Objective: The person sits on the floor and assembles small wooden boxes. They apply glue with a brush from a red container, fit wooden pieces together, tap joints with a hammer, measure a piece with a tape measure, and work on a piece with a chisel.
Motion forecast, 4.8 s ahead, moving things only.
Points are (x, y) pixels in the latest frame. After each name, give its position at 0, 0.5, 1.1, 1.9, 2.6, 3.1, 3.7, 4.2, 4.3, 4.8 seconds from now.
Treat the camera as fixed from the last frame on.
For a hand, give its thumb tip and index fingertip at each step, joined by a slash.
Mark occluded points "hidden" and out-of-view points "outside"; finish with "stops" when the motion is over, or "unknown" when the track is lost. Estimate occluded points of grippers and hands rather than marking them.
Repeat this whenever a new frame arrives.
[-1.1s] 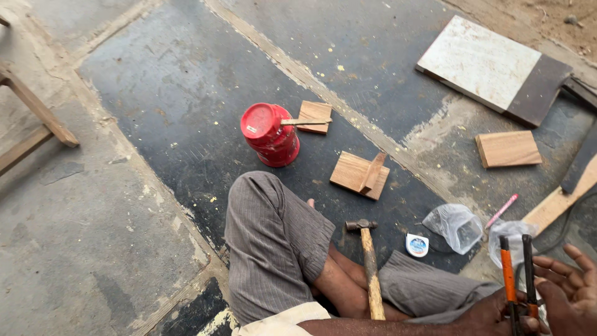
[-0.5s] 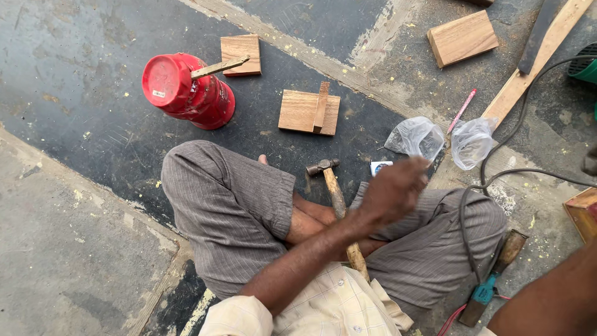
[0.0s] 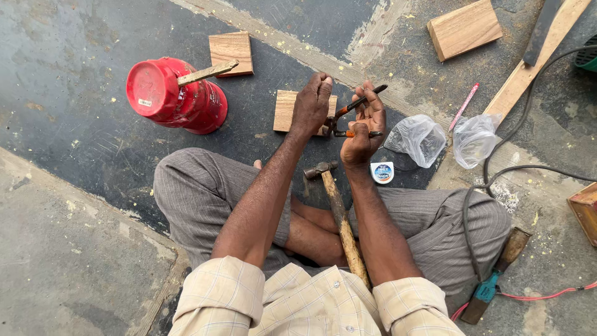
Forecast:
orange-handled pincers: (353, 118) (384, 111) (344, 87) (370, 132) (364, 133) (358, 134) stops
T-shaped joined wooden pieces: (304, 111) (305, 110) (303, 112) (320, 90) (334, 117) (328, 158) (315, 142) (312, 60) (342, 62) (422, 116)
wooden-handled hammer: (340, 219) (340, 219) (340, 219) (340, 219) (340, 219) (340, 219) (426, 251) (418, 309) (426, 317) outside
left hand: (330, 79)/(330, 79) (324, 80)/(326, 78) (314, 83)/(313, 79) (333, 113)/(326, 86) (354, 174)/(358, 130) (315, 150)/(319, 137) (297, 129)/(301, 107) (283, 39)/outside (309, 20)/outside (363, 19)/(371, 36)
right hand: (357, 124)/(366, 86) (406, 90)/(415, 78) (347, 92)/(362, 53) (379, 93)/(381, 94) (377, 133)/(370, 116) (366, 150)/(362, 131) (404, 250)/(426, 217) (403, 265)/(421, 256) (380, 242)/(402, 227) (263, 172)/(276, 121)

